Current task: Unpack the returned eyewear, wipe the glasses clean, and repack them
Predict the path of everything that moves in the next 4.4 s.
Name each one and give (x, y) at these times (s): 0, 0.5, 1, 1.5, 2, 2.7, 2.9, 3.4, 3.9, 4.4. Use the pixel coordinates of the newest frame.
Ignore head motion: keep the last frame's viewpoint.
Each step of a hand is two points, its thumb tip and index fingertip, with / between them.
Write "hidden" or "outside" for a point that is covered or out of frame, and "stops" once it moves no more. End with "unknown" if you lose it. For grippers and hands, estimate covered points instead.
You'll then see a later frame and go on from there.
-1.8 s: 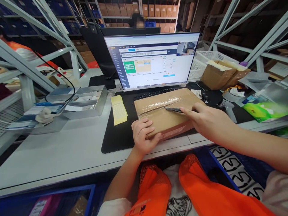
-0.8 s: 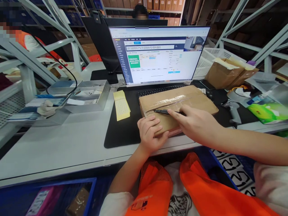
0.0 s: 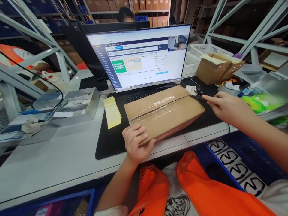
silver eyewear box: hidden hidden hidden (163, 109) (163, 109) (163, 109) (163, 109) (163, 109) (163, 116) (155, 113)
left hand: (154, 138)/(147, 137) (150, 105)/(145, 94) (151, 97)/(150, 97) (140, 80)/(136, 86) (138, 86)/(135, 92) (156, 130)/(149, 119) (123, 137)/(113, 133) (115, 143)/(115, 137) (156, 129)/(157, 116) (149, 127)/(147, 107)
right hand: (209, 103)/(203, 97) (205, 107)/(202, 105) (187, 101)/(183, 90) (195, 115)/(196, 102) (207, 126)/(211, 122) (210, 116)/(208, 121) (184, 104)/(178, 100) (181, 110)/(172, 99) (184, 115)/(168, 94) (210, 92)/(199, 95)

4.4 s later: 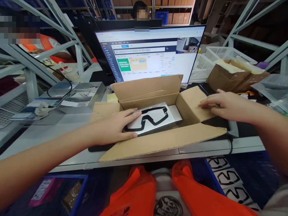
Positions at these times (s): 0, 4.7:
brown cardboard shipping box: (155, 120) (8, 126)
silver eyewear box: (148, 119) (159, 110)
left hand: (136, 134)/(140, 111) (146, 130)/(149, 105)
right hand: (211, 106)/(199, 107) (180, 122)/(177, 100)

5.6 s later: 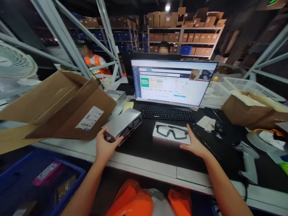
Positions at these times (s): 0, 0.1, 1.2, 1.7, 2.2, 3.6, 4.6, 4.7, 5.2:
brown cardboard shipping box: (65, 108) (65, 108) hidden hidden (30, 119) (34, 120) stops
silver eyewear box: (123, 125) (122, 126) (124, 130) (124, 130) (124, 130) (121, 130) stops
silver eyewear box sleeve: (171, 133) (172, 132) (172, 133) (172, 133) (172, 133) (157, 125) (170, 127) stops
right hand: (180, 145)/(187, 124) (180, 144)/(188, 124) (180, 144)/(184, 126) (180, 144)/(186, 126) (180, 144)/(190, 125) (163, 136)/(172, 113) (175, 137)/(184, 122) stops

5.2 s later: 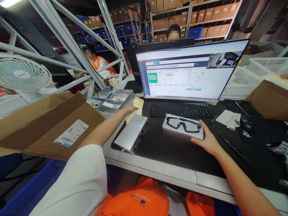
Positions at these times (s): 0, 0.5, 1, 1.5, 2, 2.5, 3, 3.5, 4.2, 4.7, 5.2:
silver eyewear box sleeve: (183, 127) (180, 126) (180, 124) (180, 124) (182, 125) (188, 131) (178, 116) (177, 115) (152, 109) (156, 122) (152, 119)
right hand: (191, 138)/(199, 120) (190, 139)/(198, 119) (191, 139)/(198, 119) (198, 134)/(202, 120) (199, 130)/(200, 136) (205, 125)/(198, 126) (201, 127)/(199, 127) (192, 139)/(193, 123) (198, 146)/(198, 123) (200, 141)/(202, 123) (198, 140)/(205, 125)

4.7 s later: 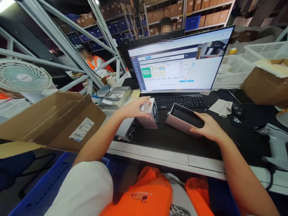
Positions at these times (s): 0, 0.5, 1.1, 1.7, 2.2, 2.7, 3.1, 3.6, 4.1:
silver eyewear box sleeve: (149, 113) (146, 111) (140, 112) stops
silver inner box tray: (184, 120) (187, 120) (192, 125) (185, 113) (174, 117) (176, 118) (176, 119) (178, 120) (181, 123)
black zippered glasses case: (186, 115) (188, 116) (194, 122) (186, 108) (171, 115) (172, 113) (175, 115) (185, 114) (236, 107)
left hand: (150, 116)/(152, 104) (153, 113)/(148, 108) (173, 143)/(176, 130) (180, 124)/(173, 111) (171, 120)/(166, 110) (173, 120)/(167, 110) (173, 121)/(167, 111) (173, 121)/(171, 120) (169, 131)/(167, 130)
right hand: (191, 128)/(193, 112) (189, 128)/(196, 114) (183, 110)/(178, 108) (207, 114)/(208, 119) (173, 115)/(169, 113) (166, 116)/(168, 115) (167, 113)/(172, 111) (182, 118)/(187, 108) (265, 105)/(266, 103)

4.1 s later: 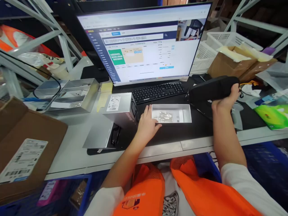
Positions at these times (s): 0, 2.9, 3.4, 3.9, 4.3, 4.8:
silver inner box tray: (171, 114) (173, 115) (171, 104) (172, 100) stops
black zippered glasses case: (213, 90) (214, 91) (217, 91) (221, 90) (185, 110) (168, 120)
left hand: (160, 125)/(157, 124) (156, 125)/(158, 113) (161, 116)/(159, 104) (142, 118)/(128, 106) (176, 129)/(166, 104) (157, 132)/(159, 113)

